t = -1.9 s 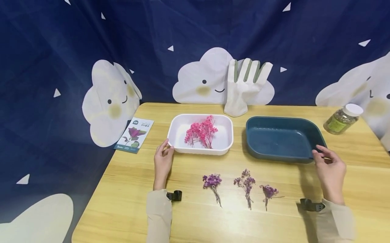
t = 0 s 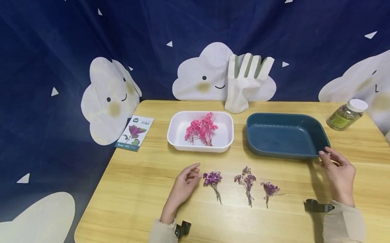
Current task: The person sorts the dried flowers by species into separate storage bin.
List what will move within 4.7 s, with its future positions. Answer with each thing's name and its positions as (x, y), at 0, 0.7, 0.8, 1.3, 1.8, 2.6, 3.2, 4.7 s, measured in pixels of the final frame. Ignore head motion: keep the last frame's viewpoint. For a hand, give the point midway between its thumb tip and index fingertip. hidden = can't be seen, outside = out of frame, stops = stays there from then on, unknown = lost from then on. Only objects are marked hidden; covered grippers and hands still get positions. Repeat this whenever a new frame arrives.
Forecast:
purple dried flower sprig: (213, 182) (213, 182) (213, 182) (213, 178) (213, 178) (218, 168) (229, 158) (262, 130)
left hand: (199, 171) (217, 188) (217, 188) (216, 187) (213, 186) (218, 175) (228, 166) (260, 137)

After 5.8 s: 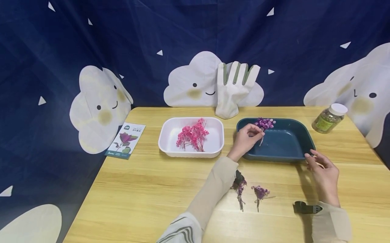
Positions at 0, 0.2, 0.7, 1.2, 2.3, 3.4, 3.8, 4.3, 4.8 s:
purple dried flower sprig: (264, 127) (265, 127) (263, 144) stops
left hand: (262, 133) (263, 132) (264, 132) (263, 132) (245, 151) (242, 180) (242, 186) (243, 192) (240, 193)

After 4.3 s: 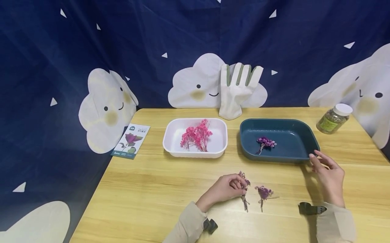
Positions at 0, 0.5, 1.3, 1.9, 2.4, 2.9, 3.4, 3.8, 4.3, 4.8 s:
purple dried flower sprig: (244, 188) (240, 185) (235, 182) (235, 179) (236, 174) (239, 168) (244, 159) (251, 151) (256, 141) (259, 134)
left hand: (246, 192) (243, 193) (239, 191) (236, 188) (237, 182) (241, 178) (247, 169) (253, 161) (258, 150) (263, 143)

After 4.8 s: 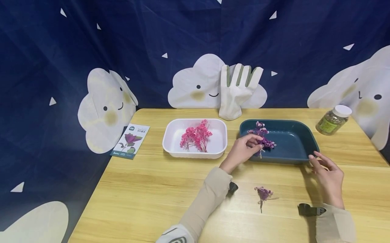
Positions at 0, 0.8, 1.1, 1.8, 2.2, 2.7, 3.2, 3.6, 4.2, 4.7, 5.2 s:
purple dried flower sprig: (260, 134) (259, 131) (259, 131) (253, 140) stops
left hand: (263, 143) (265, 137) (264, 136) (264, 138) (265, 143) (259, 153) (262, 173) (265, 186) (265, 198) (265, 196) (260, 190)

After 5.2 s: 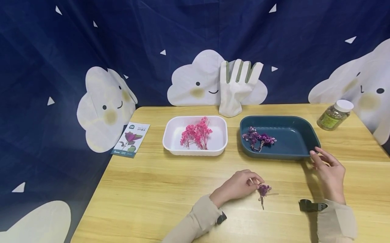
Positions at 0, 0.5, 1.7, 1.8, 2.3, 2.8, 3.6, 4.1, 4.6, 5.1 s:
purple dried flower sprig: (263, 192) (263, 192) (261, 188) (261, 188) (262, 181) (263, 175) (266, 152) (266, 138) stops
left hand: (261, 187) (265, 196) (259, 192) (258, 191) (259, 185) (262, 179) (264, 156) (264, 142) (264, 139) (264, 138)

